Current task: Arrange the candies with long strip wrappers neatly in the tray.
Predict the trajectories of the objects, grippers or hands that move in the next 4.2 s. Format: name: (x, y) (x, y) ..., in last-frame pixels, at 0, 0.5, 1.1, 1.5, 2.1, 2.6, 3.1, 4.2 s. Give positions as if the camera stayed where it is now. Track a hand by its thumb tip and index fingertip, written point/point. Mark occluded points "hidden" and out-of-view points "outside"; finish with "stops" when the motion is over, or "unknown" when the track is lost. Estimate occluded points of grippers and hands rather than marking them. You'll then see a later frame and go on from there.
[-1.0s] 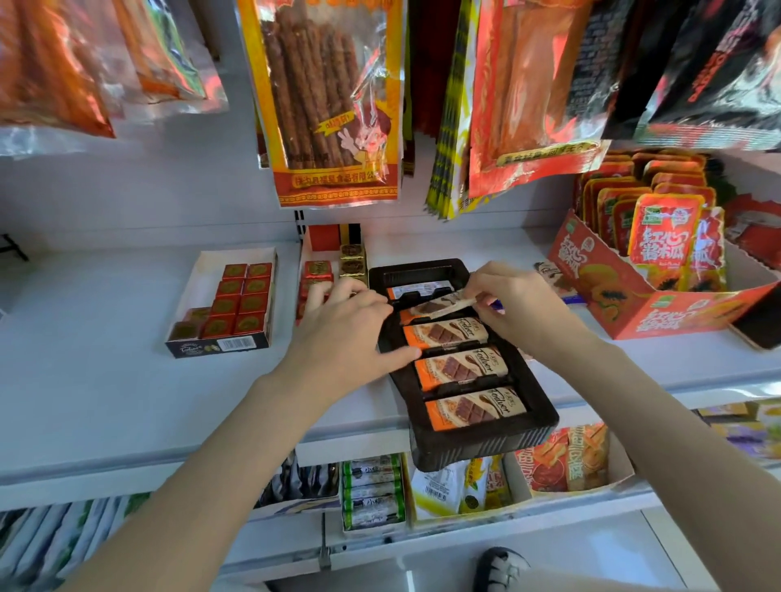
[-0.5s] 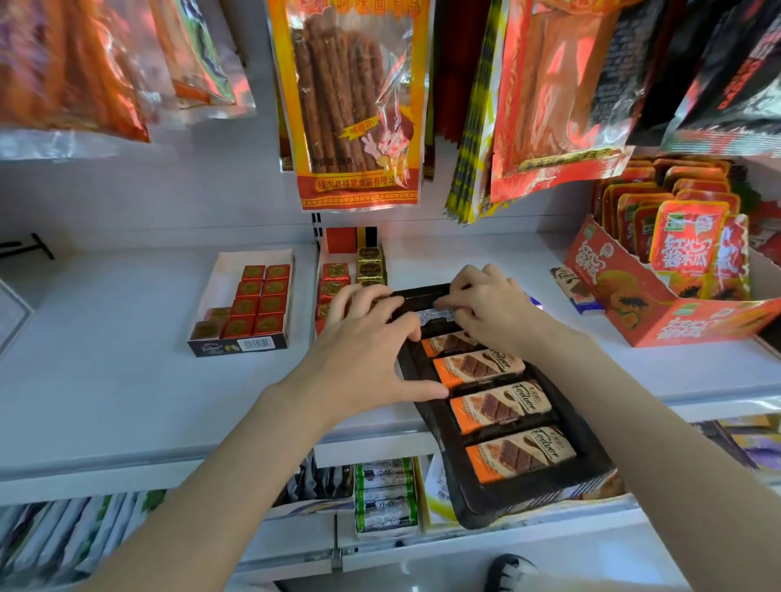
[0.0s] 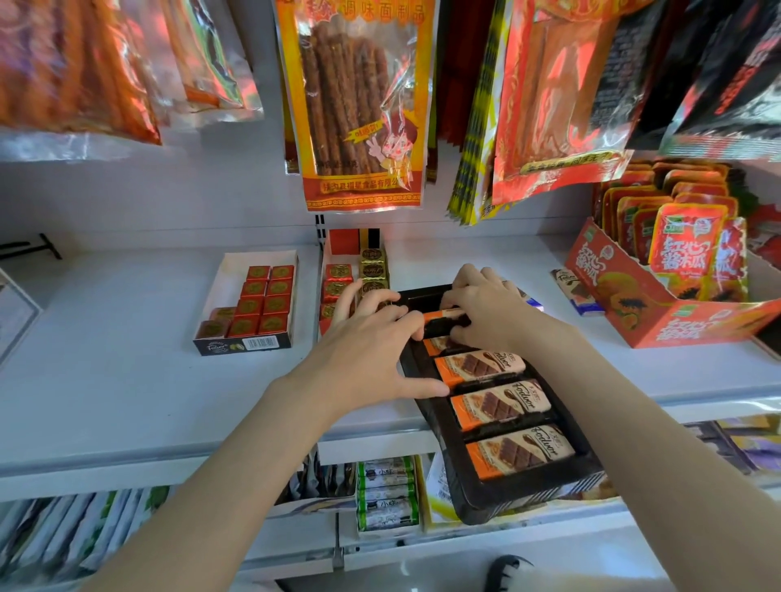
blue-ended chocolate bar: (525, 300) (519, 298) (512, 295) (519, 250) (461, 290) (458, 315) (458, 315) hidden
orange-ended chocolate bar: (442, 315) (467, 329) (468, 339) stops
blue-ended chocolate bar: hidden (544, 342) (544, 342) (544, 342) (544, 342) (544, 342) (514, 278) (465, 311)
orange-ended chocolate bar: hidden hidden hidden hidden hidden hidden (540, 336) (525, 291)
left hand: (455, 385)/(425, 335) (454, 386)/(425, 333) (453, 382)/(451, 336) (455, 361)/(440, 301) (456, 359)/(431, 307) (459, 364)/(434, 316) (457, 363)/(434, 316) (459, 362)/(441, 308)
right hand: (445, 324)/(435, 303) (469, 323)/(454, 319) (521, 294)/(519, 287) (546, 250)/(532, 235) (469, 268)/(442, 262) (528, 283)/(541, 274) (499, 266)/(509, 261) (505, 278)/(498, 274)

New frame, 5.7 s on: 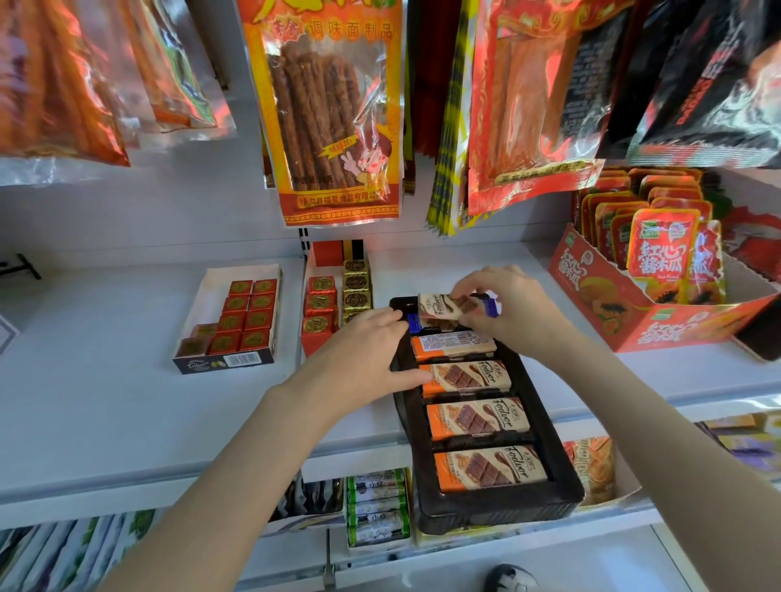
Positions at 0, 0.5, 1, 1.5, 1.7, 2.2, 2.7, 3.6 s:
black plastic tray: (477, 408) (480, 409) (477, 409) (478, 409) (477, 410) (477, 410) (476, 410) (456, 317)
blue-ended chocolate bar: (458, 306) (508, 278) (495, 310) (513, 304) (480, 294) (438, 318) stops
left hand: (441, 369)/(424, 310) (436, 346)/(434, 326) (424, 316)/(423, 321) (418, 330)/(435, 321) (415, 339)/(435, 329) (415, 345)/(432, 330) (423, 387)/(451, 352) (440, 380)/(425, 311)
right hand: (460, 313)/(451, 289) (487, 284)/(479, 295) (473, 325)/(476, 320) (498, 271)/(478, 297) (495, 277)/(495, 277) (447, 310)/(461, 300) (493, 335)/(471, 319) (496, 376)/(500, 301)

